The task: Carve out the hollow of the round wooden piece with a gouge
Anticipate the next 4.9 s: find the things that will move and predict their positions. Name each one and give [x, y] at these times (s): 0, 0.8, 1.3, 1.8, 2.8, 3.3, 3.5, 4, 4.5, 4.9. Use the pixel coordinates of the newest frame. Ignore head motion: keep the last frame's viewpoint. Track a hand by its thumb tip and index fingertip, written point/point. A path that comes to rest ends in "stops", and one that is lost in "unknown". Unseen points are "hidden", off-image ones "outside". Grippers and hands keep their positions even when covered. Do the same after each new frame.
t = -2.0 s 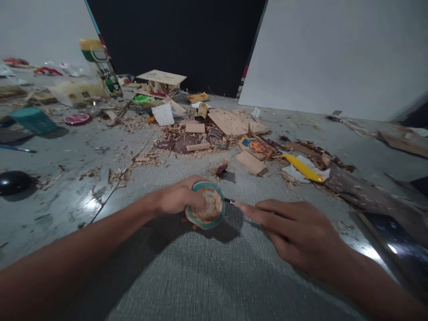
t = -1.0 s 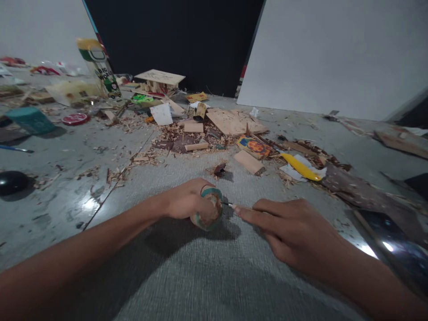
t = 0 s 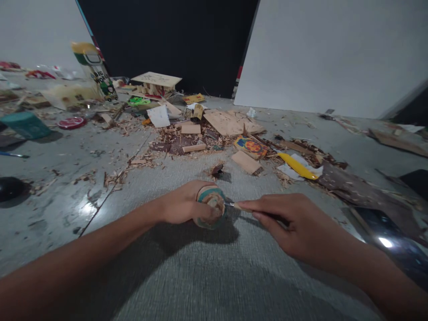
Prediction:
round wooden piece with teal rim: [209, 207] [209, 206] [207, 201] [210, 196] [210, 194] [211, 192] [212, 193] [206, 166] [179, 194] [207, 222]
wooden-handled gouge: [246, 209] [248, 209] [241, 207] [249, 204] [240, 204] [250, 205] [249, 205] [279, 183] [287, 180] [322, 197]
left hand: [219, 217]/[223, 209] [215, 216]/[221, 209] [217, 209]/[216, 201] [223, 203]/[220, 195] [217, 205]/[221, 193] [221, 203]/[219, 192] [225, 201]/[219, 193] [192, 172]/[215, 153] [184, 207]/[188, 187] [196, 204]/[199, 192]
right hand: [256, 214]/[234, 208] [260, 214]/[233, 206] [241, 209]/[229, 204] [252, 203]/[235, 198] [244, 205]/[227, 197] [255, 209]/[232, 197] [252, 212]/[228, 200] [282, 189]/[261, 176] [292, 187]/[270, 172] [323, 190]/[290, 164]

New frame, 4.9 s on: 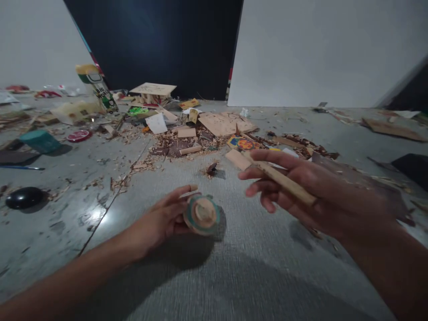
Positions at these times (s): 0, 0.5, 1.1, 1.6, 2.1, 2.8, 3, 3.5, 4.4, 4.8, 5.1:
round wooden piece with teal rim: [203, 215] [221, 222] [220, 221] [220, 223] [225, 225] stops
wooden-handled gouge: [280, 180] [251, 191] [231, 183] [234, 189] [232, 189] [230, 190] [225, 189] [229, 188] [236, 186] [234, 193] [235, 188]
left hand: [191, 199]/[195, 190] [221, 256]/[232, 242] [227, 248]/[228, 251] [224, 252]/[225, 257] [225, 257]/[230, 257] [220, 255]/[234, 245] [220, 254]/[232, 246] [222, 249]/[236, 242] [224, 246]/[235, 240] [226, 248]/[233, 243] [225, 249]/[233, 244]
right hand: [279, 175]/[257, 157] [240, 171]/[233, 175] [228, 152]/[248, 183] [232, 153]/[247, 175] [227, 165]/[252, 190] [220, 169]/[253, 191] [208, 161]/[252, 193] [222, 164]/[242, 185] [235, 154]/[252, 175] [228, 173]/[252, 195] [235, 159]/[249, 182]

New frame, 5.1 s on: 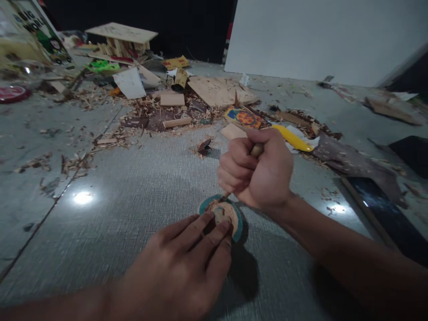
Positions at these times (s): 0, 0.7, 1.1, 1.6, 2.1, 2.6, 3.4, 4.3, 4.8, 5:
round wooden piece with teal rim: [221, 218] [220, 222] [218, 220] [218, 223] [218, 222] [217, 226] [223, 224] stops
wooden-handled gouge: [241, 173] [237, 177] [242, 180] [234, 178] [243, 176] [237, 181] [240, 184] [226, 175] [244, 182] [239, 179]
left hand: [224, 258]/[231, 242] [224, 258]/[232, 242] [222, 261]/[233, 238] [220, 263]/[235, 244] [219, 259]/[235, 238] [221, 260]/[233, 239] [223, 265]/[229, 252] [230, 258]/[223, 258] [226, 261]/[230, 250] [228, 260]/[229, 251]
right hand: [245, 129]/[262, 164] [245, 144]/[260, 157] [246, 126]/[274, 175] [239, 138]/[254, 159] [248, 130]/[271, 161] [243, 139]/[258, 161] [231, 141]/[270, 182] [217, 137]/[236, 148] [236, 140]/[270, 182] [227, 132]/[257, 166]

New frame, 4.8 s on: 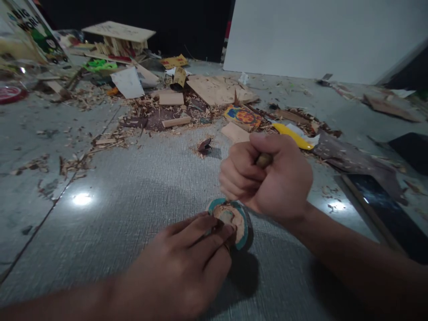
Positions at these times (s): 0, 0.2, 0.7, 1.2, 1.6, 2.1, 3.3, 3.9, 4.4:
round wooden piece with teal rim: [227, 223] [227, 224] [231, 229] [229, 222] [228, 224] [228, 226] [229, 230] [227, 236] [228, 235]
wooden-handled gouge: [246, 180] [240, 177] [224, 180] [238, 173] [239, 177] [236, 182] stops
left hand: [228, 261]/[232, 250] [230, 259]/[231, 251] [232, 264]/[224, 267] [226, 249]/[229, 248] [230, 251]/[225, 253] [227, 255]/[216, 265] [226, 254]/[213, 268] [222, 260]/[226, 257] [222, 268]/[227, 262]
right hand: [238, 137]/[272, 180] [227, 130]/[259, 164] [207, 141]/[227, 151] [229, 129]/[249, 147] [231, 133]/[255, 155] [232, 149]/[249, 156] [229, 147]/[247, 155] [234, 134]/[258, 162] [230, 146]/[249, 158]

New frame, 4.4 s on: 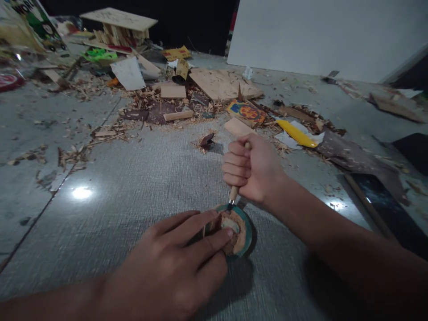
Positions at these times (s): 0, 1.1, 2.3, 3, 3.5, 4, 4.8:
round wooden piece with teal rim: [231, 230] [227, 217] [227, 216] [227, 214] stops
wooden-handled gouge: [238, 179] [231, 167] [241, 169] [251, 171] [238, 166] [250, 163] [246, 166]
left hand: [225, 262]/[229, 257] [221, 239]/[233, 236] [224, 242]/[227, 233] [217, 235]/[229, 228] [220, 239]/[225, 231] [217, 236]/[226, 228] [218, 237]/[226, 228]
right hand: [234, 140]/[253, 153] [220, 122]/[241, 141] [243, 131]/[259, 147] [257, 121]/[283, 161] [235, 119]/[255, 142] [256, 119]/[273, 146] [254, 120]/[268, 150]

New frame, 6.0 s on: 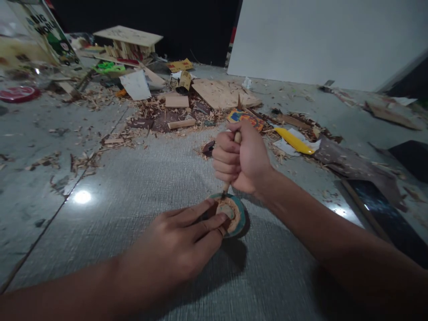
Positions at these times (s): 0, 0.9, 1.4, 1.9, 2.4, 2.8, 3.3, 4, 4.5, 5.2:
round wooden piece with teal rim: [225, 216] [227, 218] [234, 231] [228, 230] [226, 219] stops
wooden-handled gouge: [230, 169] [245, 178] [227, 181] [241, 179] [241, 180] [238, 175] [245, 171] [238, 173] [246, 168] [240, 171]
left hand: [215, 237]/[225, 232] [218, 240]/[219, 239] [223, 253]/[229, 250] [225, 244]/[224, 244] [219, 234]/[221, 235] [220, 235]/[222, 232] [218, 229]/[220, 230] [219, 229]/[221, 231] [219, 230]/[220, 232] [223, 234]/[222, 233]
right hand: [221, 128]/[242, 148] [248, 134]/[269, 168] [210, 146]/[229, 157] [243, 130]/[264, 158] [235, 137]/[260, 175] [238, 134]/[254, 154] [251, 134]/[266, 153] [241, 139]/[255, 153] [254, 133]/[269, 151] [244, 131]/[259, 153]

